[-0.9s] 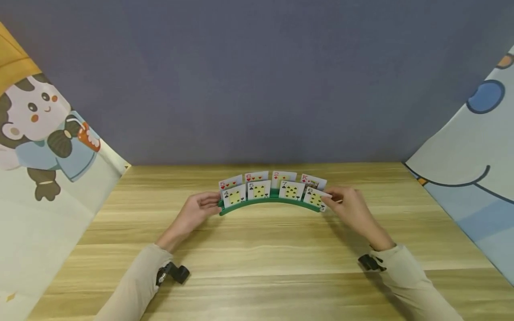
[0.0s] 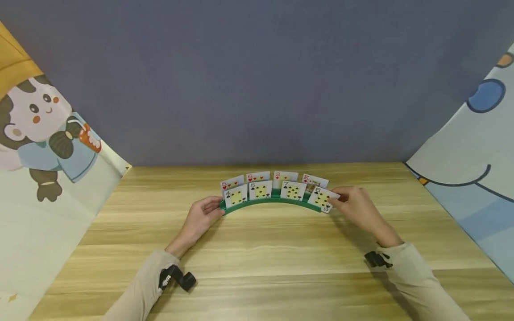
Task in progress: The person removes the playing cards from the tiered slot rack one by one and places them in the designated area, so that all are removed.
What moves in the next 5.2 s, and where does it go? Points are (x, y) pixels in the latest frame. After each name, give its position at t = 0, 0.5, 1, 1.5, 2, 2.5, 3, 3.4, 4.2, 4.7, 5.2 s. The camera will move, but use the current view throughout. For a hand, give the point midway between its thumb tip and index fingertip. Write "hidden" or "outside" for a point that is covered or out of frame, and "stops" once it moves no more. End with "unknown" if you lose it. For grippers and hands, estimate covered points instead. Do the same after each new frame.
six of spades playing card: (323, 200) (331, 200) (340, 199) (342, 188) (335, 186) (333, 193) stops
right hand: (332, 200) (340, 201) (350, 199) (352, 185) (346, 183) (342, 192) (338, 189) (338, 190) (341, 187) (339, 187) (338, 180)

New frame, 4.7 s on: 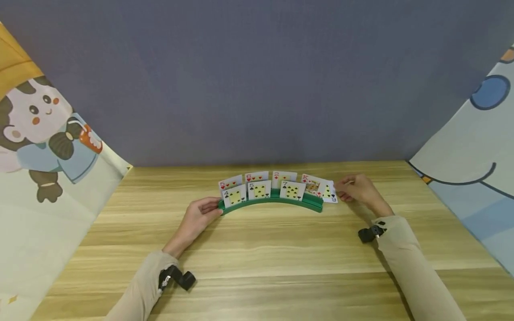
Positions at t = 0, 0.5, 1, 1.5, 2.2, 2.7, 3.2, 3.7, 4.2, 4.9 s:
seven of spades playing card: (292, 192) (292, 192) (292, 192) (292, 192) (293, 194) (294, 194) (294, 194) (294, 196) (324, 173) (350, 162)
right hand: (339, 187) (337, 179) (331, 170) (305, 184) (302, 194) (301, 196) (303, 194) (304, 195) (338, 178) (364, 163)

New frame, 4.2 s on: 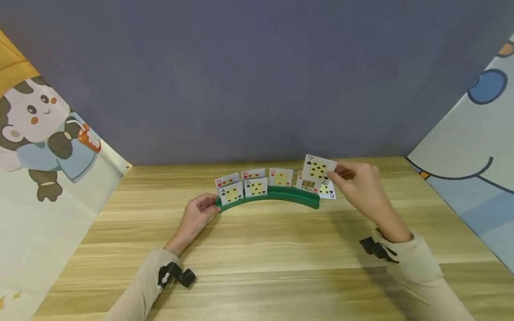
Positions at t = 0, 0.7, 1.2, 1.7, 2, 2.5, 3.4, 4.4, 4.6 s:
seven of spades playing card: (319, 170) (345, 159) (344, 169) (350, 183) (351, 188) (351, 188) stops
right hand: (333, 176) (359, 160) (358, 168) (365, 180) (366, 185) (365, 186) (368, 187) (344, 176) (331, 174)

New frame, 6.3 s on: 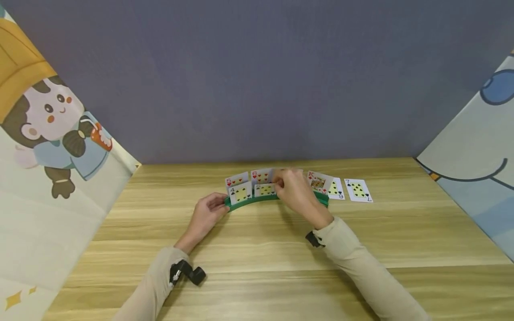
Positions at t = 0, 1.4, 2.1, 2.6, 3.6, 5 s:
five of spades playing card: (266, 190) (266, 189) (265, 184) (272, 183) (327, 164) (381, 172)
right hand: (276, 185) (275, 187) (275, 185) (282, 186) (342, 165) (401, 170)

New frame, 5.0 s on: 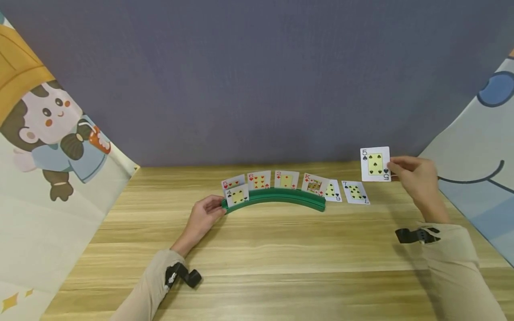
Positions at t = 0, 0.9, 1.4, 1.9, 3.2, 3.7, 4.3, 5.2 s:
five of spades playing card: (375, 164) (383, 189) (384, 194) (385, 192) (382, 196) stops
right hand: (394, 161) (401, 185) (401, 194) (403, 193) (392, 180) (372, 173) (337, 165) (256, 177)

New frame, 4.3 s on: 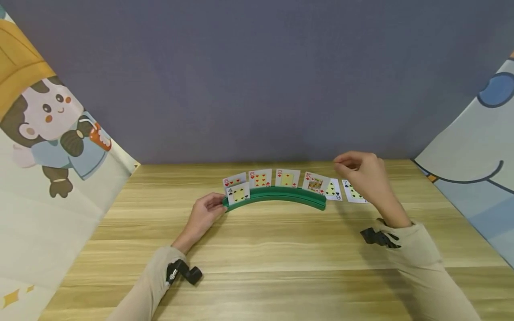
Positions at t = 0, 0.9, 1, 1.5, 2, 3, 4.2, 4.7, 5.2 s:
four of spades playing card: (239, 193) (239, 193) (239, 193) (238, 194) (239, 199) (239, 199) (253, 190) (277, 195) (308, 184)
right hand: (338, 164) (258, 175) (251, 180) (244, 190) (250, 196) (247, 198) (262, 191) (286, 193) (321, 181)

